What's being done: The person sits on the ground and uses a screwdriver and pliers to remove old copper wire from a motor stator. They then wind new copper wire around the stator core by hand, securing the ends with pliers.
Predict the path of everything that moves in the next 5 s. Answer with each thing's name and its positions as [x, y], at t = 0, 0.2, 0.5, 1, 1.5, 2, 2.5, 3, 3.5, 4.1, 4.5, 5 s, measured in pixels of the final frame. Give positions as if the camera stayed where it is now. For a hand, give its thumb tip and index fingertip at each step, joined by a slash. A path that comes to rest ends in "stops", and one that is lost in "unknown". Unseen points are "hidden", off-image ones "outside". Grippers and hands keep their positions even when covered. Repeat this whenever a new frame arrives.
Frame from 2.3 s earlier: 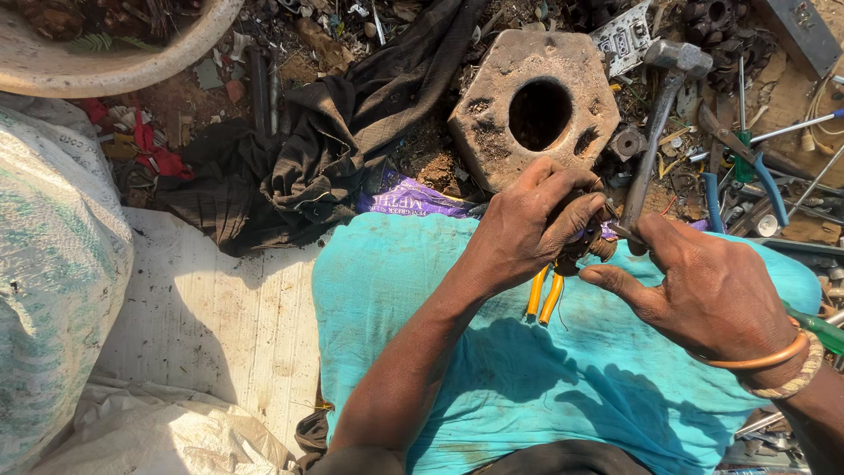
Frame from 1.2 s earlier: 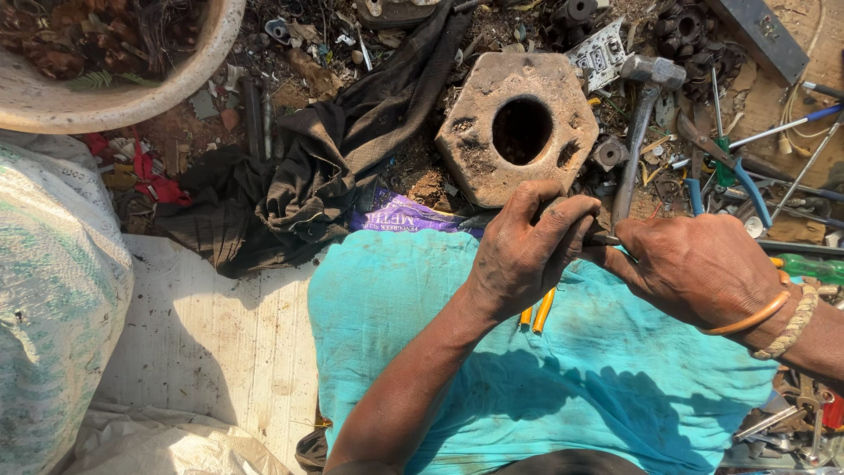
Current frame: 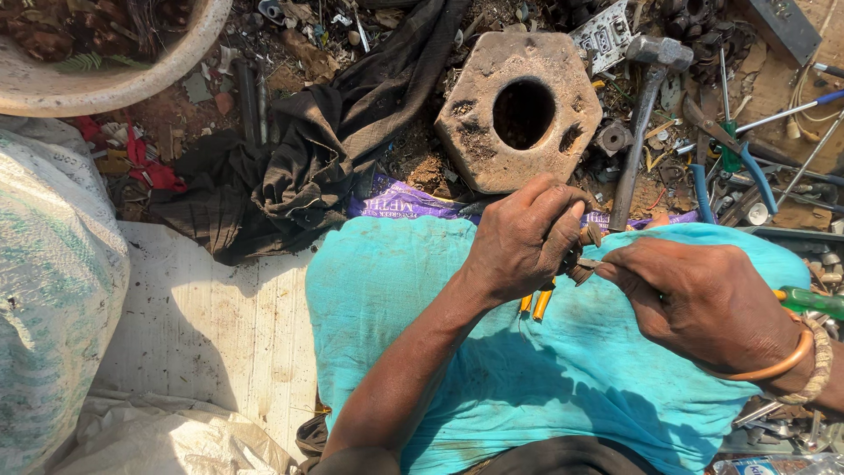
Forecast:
dark motor stator: [578, 251] [579, 255] [581, 253] [566, 250] [577, 258] [583, 249] [579, 251] [576, 253] [584, 260] [581, 214] [583, 203] [574, 195]
green-handled screwdriver with yellow shaft: [781, 297] [772, 308] [781, 316] [596, 270] [653, 293] [647, 379] [660, 280] [654, 280] [674, 274] [721, 275] [680, 252] [652, 238]
left hand: [582, 214]/[579, 203] [587, 215]/[585, 203] [585, 216]/[584, 201] [569, 206]/[565, 200] [583, 210]/[585, 209] [593, 200]/[602, 210] [590, 204]/[590, 204] [587, 211]/[586, 209] [592, 213]/[585, 212] [576, 172]/[573, 162] [582, 174]/[570, 156] [567, 179]/[554, 168]
right hand: [616, 280]/[606, 265] [603, 278]/[611, 268] [607, 282]/[613, 266] [614, 289]/[602, 259] [617, 302]/[611, 257] [633, 357]/[639, 358] [691, 319]/[662, 269] [697, 314]/[663, 267] [689, 309]/[645, 267] [705, 312]/[703, 264] [678, 300]/[672, 258] [634, 271]/[635, 241]

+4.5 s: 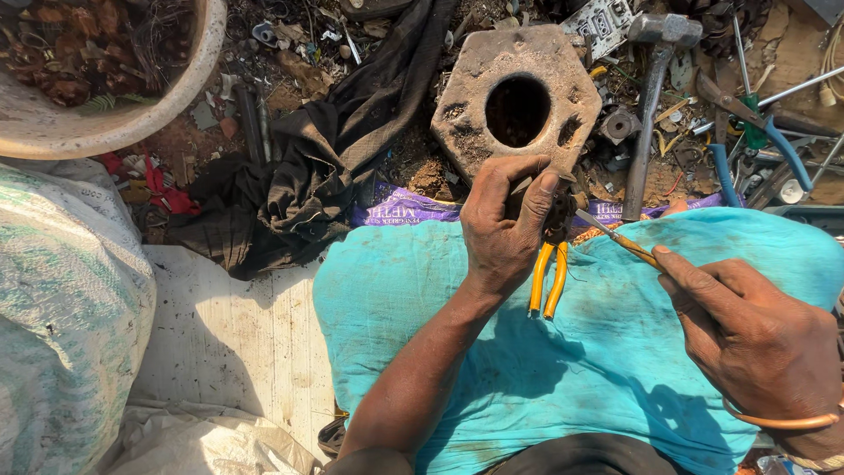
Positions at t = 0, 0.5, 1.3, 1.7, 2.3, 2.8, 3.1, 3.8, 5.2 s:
dark motor stator: [557, 208] [546, 201] [553, 191] [548, 187] [564, 192] [553, 165] [579, 141] [545, 187] [552, 226]
green-handled screwdriver with yellow shaft: [649, 257] [621, 249] [574, 225] [575, 219] [644, 203] [517, 272] [581, 194] stops
blue-handled metal snips: [749, 125] [749, 125] [749, 125] [749, 125] [749, 125] [749, 125] [748, 123] [762, 240] [567, 322]
left hand: [552, 180]/[541, 162] [537, 187]/[526, 175] [553, 192]/[528, 179] [533, 185]/[506, 162] [530, 181]/[538, 168] [526, 139]/[535, 133] [563, 122]/[565, 113] [509, 149]/[547, 170] [546, 207]/[552, 206]
right hand: [668, 301]/[660, 257] [617, 274]/[618, 242] [577, 246]/[588, 235] [576, 231]/[591, 221] [639, 222]/[631, 232] [561, 284]/[563, 281] [800, 66]/outside [788, 265]/[748, 199] [631, 395]/[556, 354]

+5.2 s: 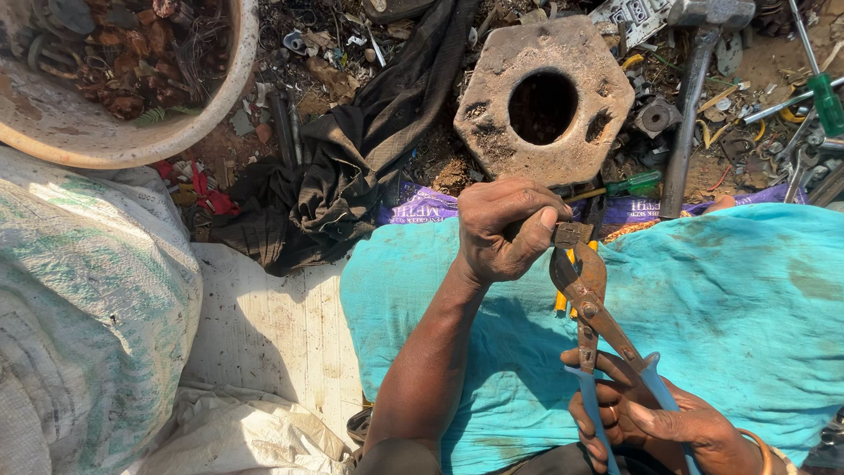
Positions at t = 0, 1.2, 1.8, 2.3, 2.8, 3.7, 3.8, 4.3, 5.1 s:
dark motor stator: [561, 234] [563, 205] [554, 209] [558, 226] [547, 240] outside outside outside [687, 274]
blue-handled metal snips: [596, 323] [808, 130] stops
left hand: [553, 214]/[562, 212] [542, 150]/[559, 177] [539, 179]/[547, 190] [548, 172]/[552, 204] [548, 190]/[548, 191] outside/[765, 468] [766, 462]/[719, 452] outside [698, 216]/[665, 218]
right hand: [644, 407]/[572, 359] [708, 178]/[732, 147] [576, 214]/[587, 206] [618, 200]/[627, 197] [707, 271]/[713, 272] outside outside outside/[838, 332] [704, 223]/[673, 206]

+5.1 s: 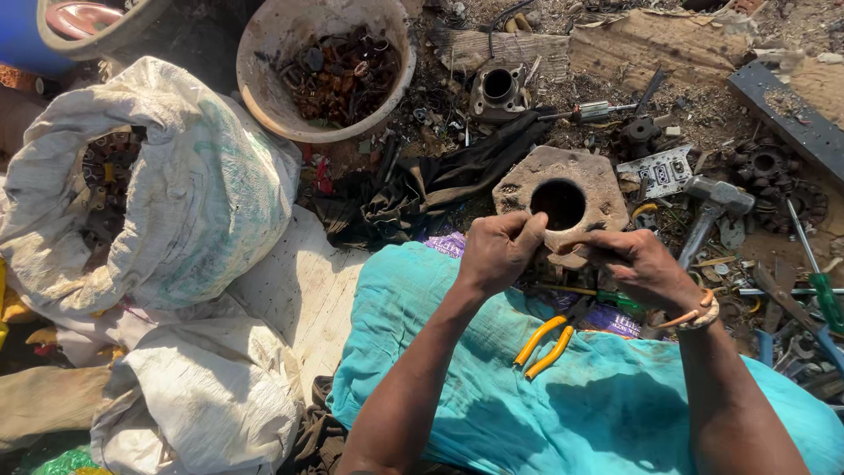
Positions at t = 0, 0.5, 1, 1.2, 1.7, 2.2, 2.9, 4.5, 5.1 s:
dark motor stator: [541, 264] [526, 239] [571, 280] [578, 280] [541, 264] [533, 274] [616, 250] [596, 247] [606, 244]
thin copper wire strand: hidden hidden hidden hidden [589, 271] [618, 280] hidden hidden hidden
left hand: [544, 221]/[541, 231] [530, 202]/[508, 226] [548, 236]/[558, 259] [552, 240]/[566, 260] [526, 222]/[550, 239] [536, 230]/[522, 256] [558, 223]/[566, 237] unknown
right hand: [579, 260]/[569, 248] [641, 254]/[630, 233] [616, 273]/[606, 247] [621, 274]/[615, 255] [675, 236]/[670, 236] [741, 229]/[729, 226] [643, 248]/[643, 239] [622, 241]/[629, 235] [629, 237]/[636, 228]

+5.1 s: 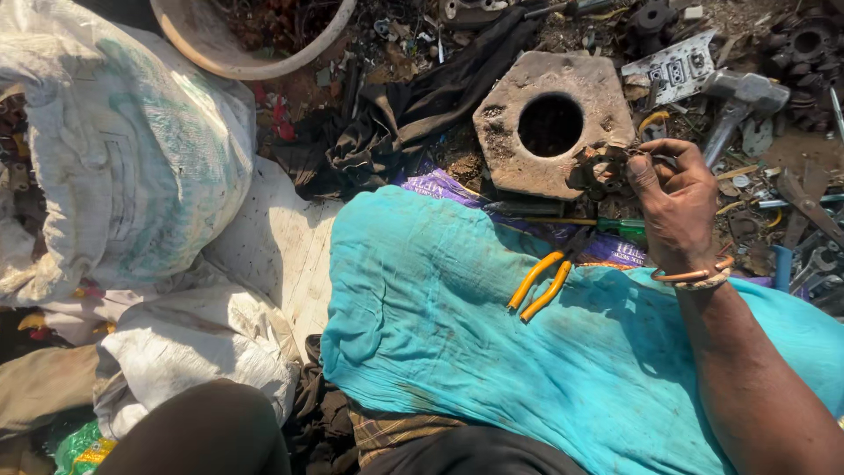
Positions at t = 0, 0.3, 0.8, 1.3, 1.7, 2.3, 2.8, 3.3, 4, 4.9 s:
dark motor stator: [604, 174] [613, 176] [651, 162] [659, 180] [671, 163] [659, 187] [743, 132] [666, 230] [678, 227] [640, 120]
thin copper wire strand: hidden hidden [587, 117] [600, 125] [526, 61] [490, 54] [488, 60] [521, 155] [473, 152] [513, 135]
left hand: [481, 287]/[374, 132] [580, 79]/[540, 36] [605, 132]/[621, 133] [620, 138]/[635, 141] [624, 135]/[636, 138] [573, 111]/[583, 114] [544, 68]/[555, 69] [470, 27]/[478, 27] [380, 39]/[388, 33] outside
right hand: [632, 163]/[641, 150] [635, 159]/[630, 144] [683, 136]/[674, 132] [696, 141]/[677, 151] [689, 147]/[690, 142] [674, 161]/[675, 151] [700, 139]/[705, 136] [676, 173]/[668, 163] [666, 191]/[654, 186] [620, 123]/[631, 108]

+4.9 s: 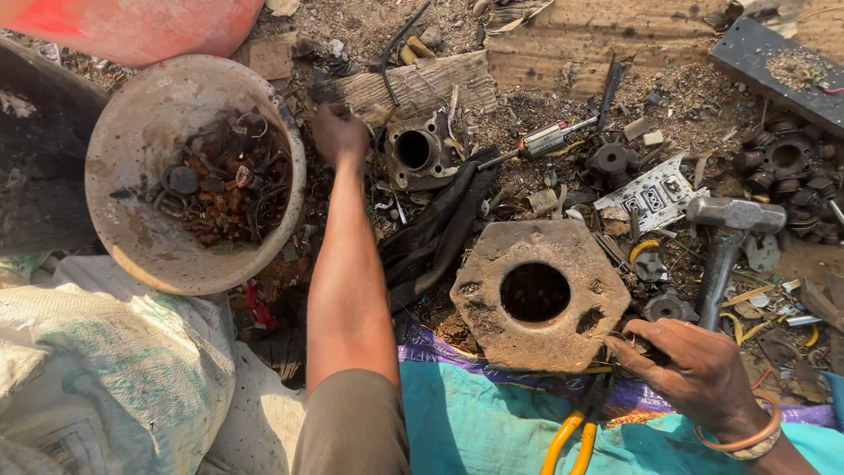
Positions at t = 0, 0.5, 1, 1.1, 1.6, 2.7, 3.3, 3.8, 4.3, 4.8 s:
dark motor stator: [642, 351] [672, 389] outside outside [699, 454] [728, 444] [737, 463] outside [751, 464] [774, 474]
thin copper wire strand: [501, 366] [521, 346] [406, 393] [414, 398] [656, 463] [691, 460] outside [679, 470] [541, 392] [490, 360]
left hand: [349, 101]/[339, 85] outside outside outside outside outside/[681, 470] outside outside [623, 470]/[646, 465] [580, 461]/[605, 434]
right hand: [619, 354]/[628, 333] [664, 367]/[681, 356] [658, 462]/[667, 439] [660, 461]/[667, 438] [688, 445]/[694, 422] [737, 429]/[715, 412] outside/[716, 463] outside/[688, 441] outside/[716, 430] outside/[722, 433]

